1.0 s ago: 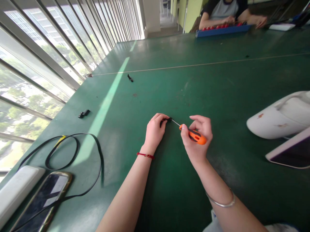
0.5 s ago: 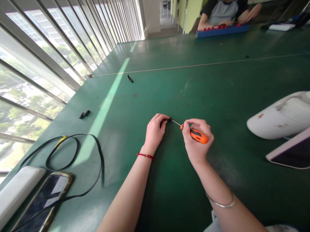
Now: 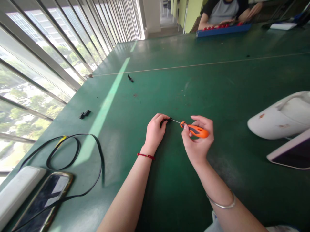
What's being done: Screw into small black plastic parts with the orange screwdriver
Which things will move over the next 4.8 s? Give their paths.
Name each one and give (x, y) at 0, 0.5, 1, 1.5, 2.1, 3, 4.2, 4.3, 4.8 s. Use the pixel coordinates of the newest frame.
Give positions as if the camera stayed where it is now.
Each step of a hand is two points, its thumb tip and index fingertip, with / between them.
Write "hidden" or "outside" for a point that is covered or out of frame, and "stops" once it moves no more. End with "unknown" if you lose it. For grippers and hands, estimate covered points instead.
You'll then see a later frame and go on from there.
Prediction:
right hand: (185, 127)/(191, 120) (185, 126)/(192, 119) (185, 126)/(186, 124) (184, 126)/(187, 122) (184, 126)/(191, 118) (185, 125)/(188, 120) (184, 125)/(186, 122) (184, 126)/(192, 117) (184, 127)/(195, 116)

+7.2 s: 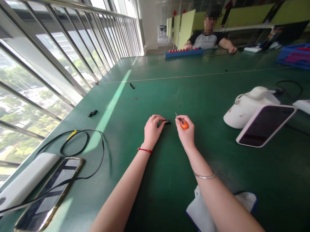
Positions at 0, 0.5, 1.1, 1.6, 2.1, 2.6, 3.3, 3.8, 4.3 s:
orange screwdriver: (182, 122) (177, 121) (176, 122) (184, 117) stops
small black plastic part: (165, 122) (167, 123) (167, 123) (164, 124) (102, 131) stops
left hand: (165, 122)/(166, 122) (166, 124)/(166, 123) (167, 126)/(167, 125) (165, 126)/(165, 126) (106, 132)/(104, 132) (102, 131)/(100, 131) stops
right hand: (177, 119)/(176, 119) (171, 124)/(169, 120) (171, 125)/(169, 123) (180, 118)/(178, 116) (178, 119)/(177, 117) stops

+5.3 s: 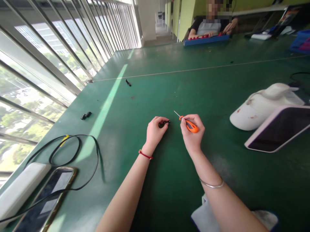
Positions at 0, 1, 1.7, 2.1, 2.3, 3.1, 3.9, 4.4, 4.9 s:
orange screwdriver: (187, 123) (189, 125) (187, 127) (185, 126) (184, 126) (183, 128) (183, 129) (181, 127) (183, 121)
right hand: (183, 119)/(184, 120) (186, 118)/(184, 124) (183, 120)/(182, 125) (181, 120)/(180, 125) (180, 120)/(180, 124) (176, 123)/(178, 122) (176, 123)/(178, 120) (176, 123)/(179, 119) (179, 123)/(184, 116)

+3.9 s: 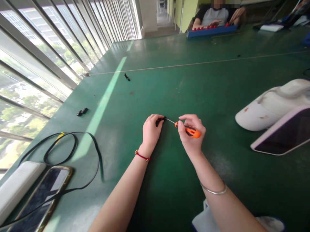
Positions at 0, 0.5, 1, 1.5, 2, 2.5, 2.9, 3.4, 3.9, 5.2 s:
orange screwdriver: (186, 129) (184, 127) (186, 120) (186, 124) (186, 128) (186, 128) (186, 127) (186, 121) (187, 125) (186, 128)
right hand: (178, 122)/(181, 119) (178, 123)/(181, 118) (181, 123)/(188, 115) (182, 122)/(186, 117) (181, 121)/(183, 118) (181, 122)/(183, 118) (181, 121)/(184, 118) (181, 122)/(188, 113) (181, 122)/(187, 115) (181, 121)/(184, 117)

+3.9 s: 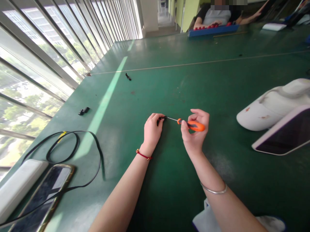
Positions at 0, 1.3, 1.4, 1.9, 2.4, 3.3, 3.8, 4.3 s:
right hand: (182, 122)/(188, 114) (182, 120)/(185, 117) (182, 120)/(187, 115) (182, 121)/(188, 115) (181, 123)/(188, 114) (180, 121)/(184, 117) (179, 122)/(181, 118) (179, 124)/(184, 116)

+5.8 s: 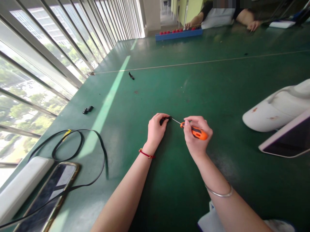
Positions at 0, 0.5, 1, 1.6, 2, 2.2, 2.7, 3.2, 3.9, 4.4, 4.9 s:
orange screwdriver: (191, 130) (191, 124) (192, 129) (190, 126) (191, 123) (191, 130) (190, 128) (193, 122) (194, 124) (194, 127) (194, 127)
right hand: (185, 122)/(186, 120) (185, 124)/(193, 114) (184, 124)/(190, 115) (184, 123)/(189, 116) (185, 124)/(192, 114) (185, 122)/(188, 118) (185, 122)/(189, 116) (186, 123)/(194, 113) (189, 120)/(189, 120) (191, 121)/(190, 125) (190, 121)/(189, 125)

